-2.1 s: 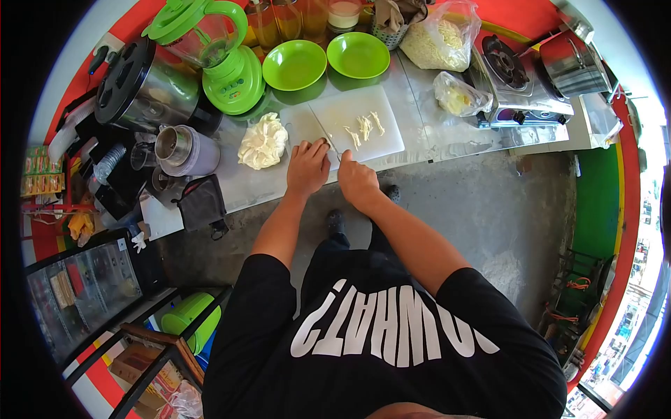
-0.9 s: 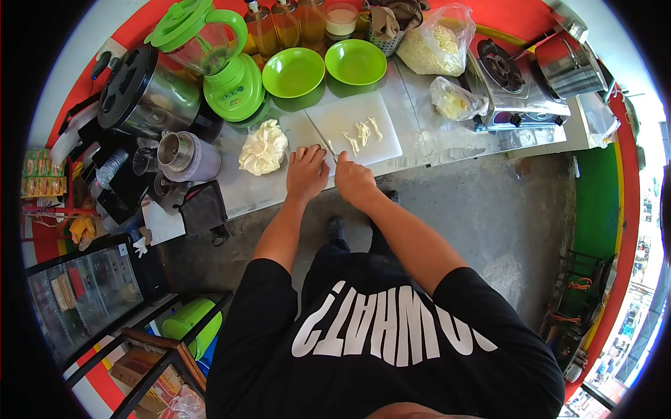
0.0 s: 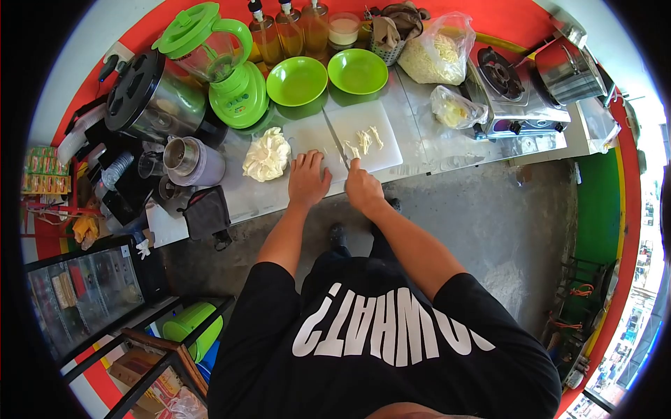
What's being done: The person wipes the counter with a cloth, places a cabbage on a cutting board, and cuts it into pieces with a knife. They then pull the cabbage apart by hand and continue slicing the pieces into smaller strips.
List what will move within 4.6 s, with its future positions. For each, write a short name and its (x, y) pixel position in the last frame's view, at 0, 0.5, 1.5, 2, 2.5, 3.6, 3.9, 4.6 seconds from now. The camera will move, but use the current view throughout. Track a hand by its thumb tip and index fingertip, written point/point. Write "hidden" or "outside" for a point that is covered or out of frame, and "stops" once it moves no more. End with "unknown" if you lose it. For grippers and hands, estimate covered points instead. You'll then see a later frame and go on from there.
kitchen knife: (337, 141) (338, 154) (368, 141) (339, 139) (345, 149) stops
cabbage head: (266, 155) (266, 155) (266, 155) (269, 148) (244, 158) (280, 139) (276, 145) (311, 153)
left hand: (326, 169)/(322, 158) (321, 172)/(320, 162) (319, 179)/(316, 160) (286, 161)/(252, 139) (233, 162)/(241, 146) (253, 132)/(278, 122) (250, 129)/(289, 118) (303, 136)/(311, 134)
right hand: (354, 179)/(357, 170) (364, 184)/(364, 177) (397, 170)/(397, 163) (362, 164)/(366, 154) (302, 153)/(307, 135) (307, 134)/(308, 125) (303, 131)/(310, 108) (312, 145)/(334, 131)

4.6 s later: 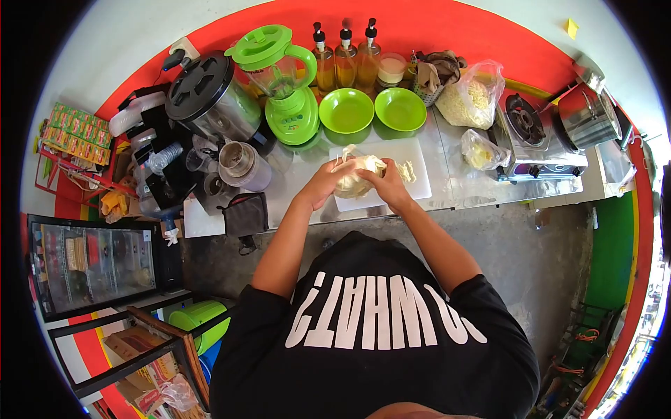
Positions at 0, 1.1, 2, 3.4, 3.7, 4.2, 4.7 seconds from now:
cabbage head: (356, 177) (349, 178) (338, 174) (339, 172) (336, 175) (336, 174) (308, 170)
cabbage leaf section: hidden hidden (333, 149) (322, 152) (317, 157) (303, 161) (284, 175)
left hand: (354, 161)/(359, 161) (353, 178)/(345, 156) (340, 170)/(322, 149) (336, 164)/(319, 156) (330, 162)/(315, 157) (316, 166)/(301, 159) (279, 169)/(280, 165)
right hand: (359, 171)/(377, 161) (359, 183)/(371, 158) (344, 192)/(354, 156) (337, 188)/(354, 155) (336, 189)/(353, 156) (335, 185)/(354, 156) (305, 180)/(320, 155)

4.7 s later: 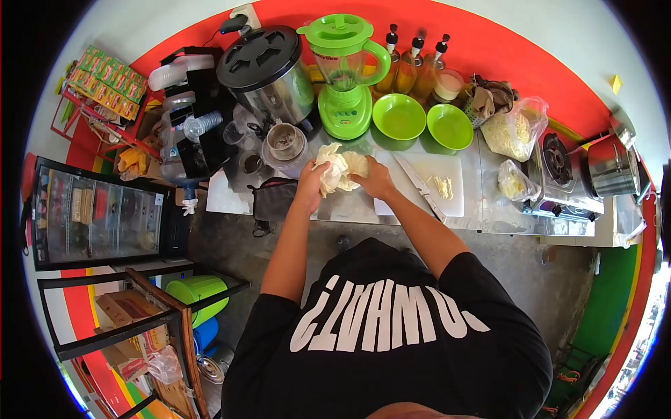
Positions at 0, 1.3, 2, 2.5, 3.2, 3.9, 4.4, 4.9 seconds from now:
kitchen knife: (418, 185) (434, 196) (428, 185) (421, 186) (422, 185) (416, 188) (411, 191) (408, 184)
cabbage leaf section: (331, 169) (394, 178) (418, 176) (420, 176) (413, 179) (412, 188) stops
left hand: (328, 162)/(328, 157) (384, 182)/(381, 176) (414, 192)/(409, 169) (411, 194)/(417, 182) (407, 194)/(410, 183) stops
right hand: (349, 177)/(366, 155) (441, 207)/(443, 202) (445, 215)/(448, 215) (432, 219)/(438, 216) (434, 217)/(440, 213) (429, 223)/(435, 216) (422, 228)/(429, 215) (419, 222)/(423, 216)

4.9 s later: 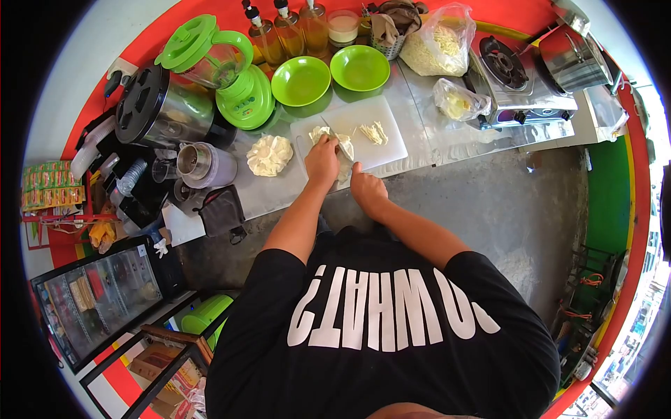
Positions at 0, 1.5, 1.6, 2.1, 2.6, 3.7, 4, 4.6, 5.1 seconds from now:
kitchen knife: (339, 142) (349, 138) (344, 143) (342, 160) (341, 161) (338, 152) (330, 141) (343, 168) (342, 165)
cabbage leaf section: (335, 145) (333, 149) (333, 148) (332, 145) (331, 145) (331, 146) (324, 144) (321, 149) (322, 150)
left hand: (334, 151)/(336, 147) (334, 157)/(326, 142) (334, 155)/(326, 139) (333, 152)/(324, 137) (334, 153)/(324, 138) (332, 152)/(327, 139) (331, 152)/(324, 139) (326, 151)/(317, 138) unknown
right hand: (359, 179)/(361, 171) (362, 169)/(370, 165) (357, 171)/(365, 168) (360, 187)/(365, 180) (358, 190)/(362, 185) (351, 180)/(356, 176) (351, 175)/(354, 166) (356, 193)/(366, 187) (360, 198)/(367, 191)

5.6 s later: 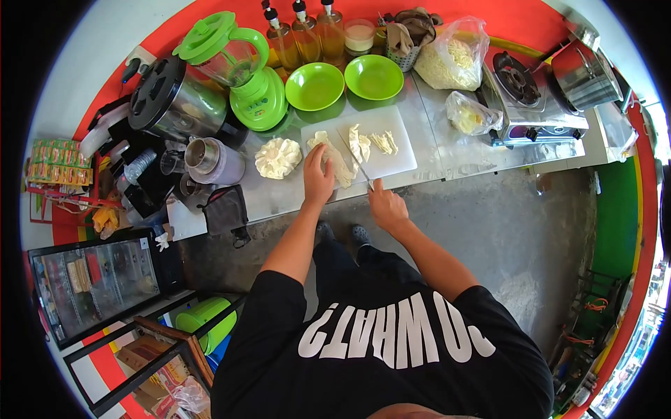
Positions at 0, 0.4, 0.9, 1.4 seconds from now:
kitchen knife: (356, 160) (340, 161) (337, 162) (332, 154)
right hand: (371, 194)/(379, 187) (353, 190)/(364, 190) (349, 194)/(360, 192) (344, 183)/(352, 182)

